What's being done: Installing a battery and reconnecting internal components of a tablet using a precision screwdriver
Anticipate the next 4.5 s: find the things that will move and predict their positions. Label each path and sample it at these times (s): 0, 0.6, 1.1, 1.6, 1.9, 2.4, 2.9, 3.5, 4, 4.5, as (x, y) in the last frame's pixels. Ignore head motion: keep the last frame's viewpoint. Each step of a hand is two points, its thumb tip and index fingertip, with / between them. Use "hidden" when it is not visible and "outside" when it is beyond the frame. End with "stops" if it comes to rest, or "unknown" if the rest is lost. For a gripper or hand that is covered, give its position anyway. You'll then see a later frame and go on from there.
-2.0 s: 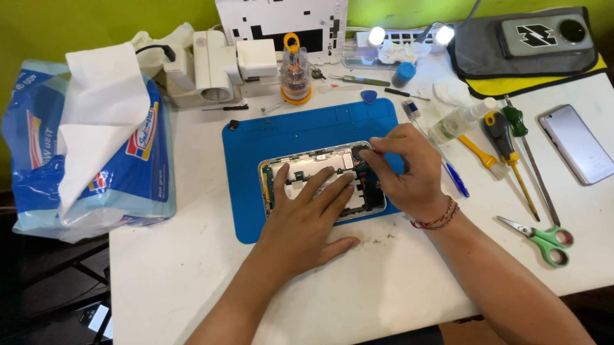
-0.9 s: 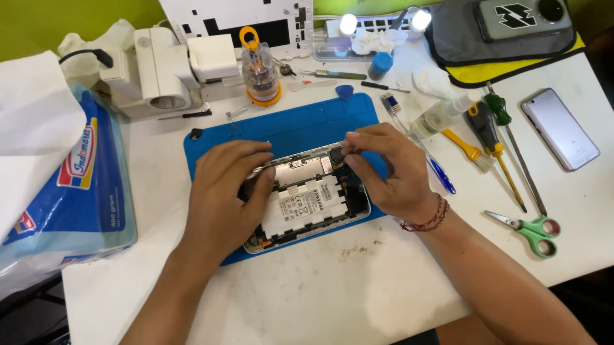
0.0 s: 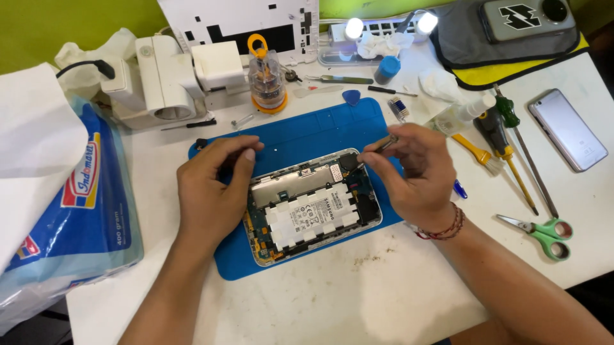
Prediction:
thin metal precision screwdriver: (378, 150) (272, 118) (256, 121) (256, 121) (257, 122) (266, 125) stops
left hand: (246, 152)/(259, 140) (207, 144)/(212, 127) (211, 142)/(215, 127) (217, 144)/(217, 126) (218, 143)/(219, 126) (243, 148)/(245, 132) (238, 146)/(244, 139) (232, 146)/(239, 137) (235, 146)/(240, 144) (241, 147)/(240, 144)
right hand: (373, 154)/(398, 123) (275, 113)/(293, 101) (255, 117)/(270, 106) (256, 118)/(271, 105) (257, 121)/(271, 106) (268, 122)/(287, 109) (270, 121)/(290, 108) (265, 118)/(288, 116) (273, 115)/(294, 112) (271, 116)/(292, 113)

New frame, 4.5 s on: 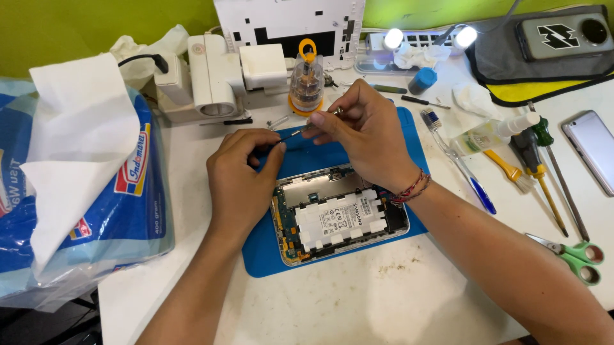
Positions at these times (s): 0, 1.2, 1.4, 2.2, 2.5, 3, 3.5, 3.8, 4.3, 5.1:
thin metal precision screwdriver: (309, 127) (326, 133) (369, 141) (424, 153) (423, 154) (417, 153) (415, 157) (412, 160) (405, 160) (393, 159)
left hand: (280, 145)/(281, 143) (281, 151)/(284, 129) (292, 152)/(298, 141) (370, 162)/(387, 162) (371, 175)/(386, 167) (375, 169)/(380, 171) (376, 170)/(379, 169) (374, 169)/(379, 168) (360, 161)/(380, 157) (355, 155)/(375, 156)
right hand: (316, 118)/(335, 115) (332, 124)/(352, 120) (379, 130)/(393, 126) (433, 142)/(440, 135) (434, 143)/(445, 142) (437, 140)/(447, 141) (431, 149)/(446, 151) (425, 156)/(439, 153) (418, 153)/(426, 142) (399, 155)/(408, 137)

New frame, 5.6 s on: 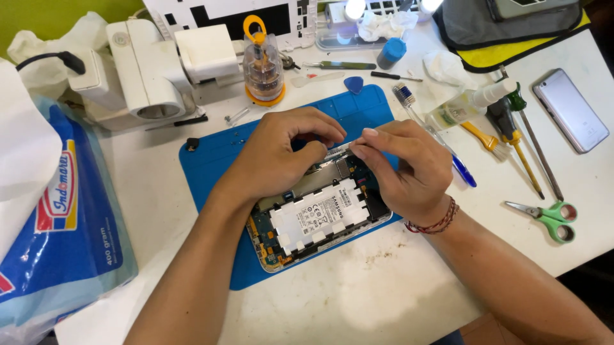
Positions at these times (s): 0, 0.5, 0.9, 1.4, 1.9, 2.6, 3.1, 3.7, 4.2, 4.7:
thin metal precision screwdriver: (355, 144) (351, 133) (347, 135) (346, 141) (345, 140) (344, 139) (343, 140) (346, 135) (353, 129) (359, 120)
left hand: (321, 146)/(343, 145) (322, 147)/(343, 140) (322, 145)/(343, 138) (322, 145)/(343, 138) (321, 144)/(344, 139) (319, 142)/(343, 140) (318, 142)/(343, 139) (320, 143)/(343, 140) (320, 140)/(344, 132) (263, 79)/(279, 112)
right hand: (355, 143)/(369, 136) (349, 136)/(355, 112) (339, 140)/(348, 119) (347, 143)/(356, 133) (346, 138)/(349, 123) (346, 142)/(352, 128) (346, 136)/(354, 125) (347, 135)/(356, 127) (357, 129)/(366, 112) (371, 109)/(386, 96)

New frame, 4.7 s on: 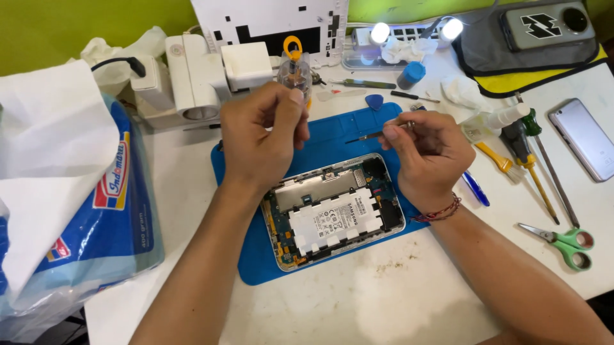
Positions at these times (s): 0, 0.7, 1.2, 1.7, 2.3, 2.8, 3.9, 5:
thin metal precision screwdriver: (380, 133) (342, 140) (343, 141) (299, 141) (293, 144) (319, 141) (330, 159) (328, 160)
left hand: (299, 91)/(309, 121) (241, 145)/(254, 138) (263, 152)/(261, 142) (265, 161)/(259, 144) (265, 161)/(259, 144) (261, 159)/(260, 143) (297, 194)/(298, 178) (293, 184)/(295, 183)
right hand: (392, 124)/(407, 113) (353, 146)/(374, 139) (352, 143)/(372, 139) (306, 140)/(321, 133) (296, 141)/(310, 135) (326, 136)/(344, 128) (342, 140)/(351, 140) (343, 141)/(352, 139)

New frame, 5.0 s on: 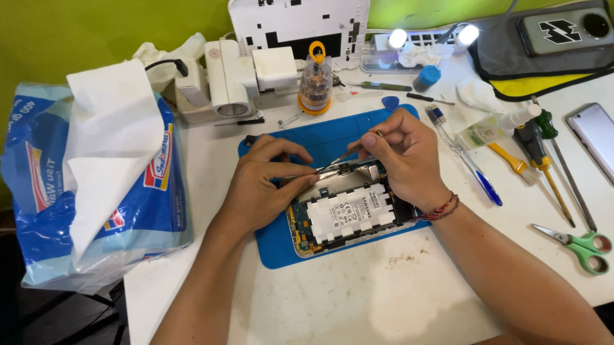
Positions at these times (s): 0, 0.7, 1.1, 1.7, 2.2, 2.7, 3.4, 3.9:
thin metal precision screwdriver: (348, 153) (347, 156) (358, 145) (339, 150) (335, 154) (333, 157) (337, 152) (337, 151)
right hand: (362, 135)/(371, 134) (358, 142)/(370, 138) (378, 128)/(388, 121) (347, 135)/(353, 124) (343, 141)/(348, 129) (337, 144)/(344, 132) (352, 132)/(351, 124) (353, 131)/(354, 122)

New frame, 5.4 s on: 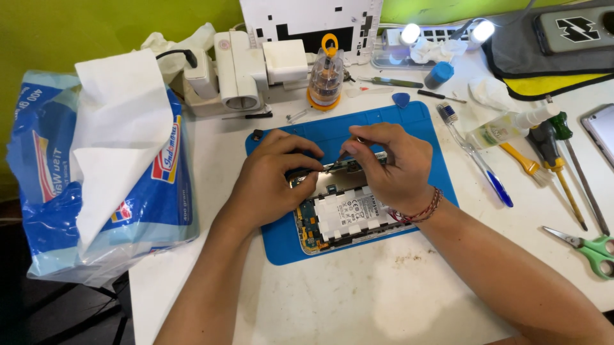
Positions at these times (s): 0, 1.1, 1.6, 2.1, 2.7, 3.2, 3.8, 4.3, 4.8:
thin metal precision screwdriver: (343, 155) (331, 158) stops
left hand: (314, 174)/(322, 170) (314, 174)/(322, 169) (314, 175)/(320, 170) (316, 175)/(322, 170) (316, 175)/(322, 170) (315, 174)/(321, 170) (315, 175)/(322, 169) (313, 173)/(321, 169) (285, 149)/(307, 143)
right hand: (351, 140)/(356, 130) (332, 152)/(329, 143) (330, 151)/(331, 136) (333, 157)/(336, 144) (332, 155)/(337, 147) (330, 150)/(327, 138) (329, 155)/(331, 144) (331, 150)/(331, 137) (327, 153)/(326, 144)

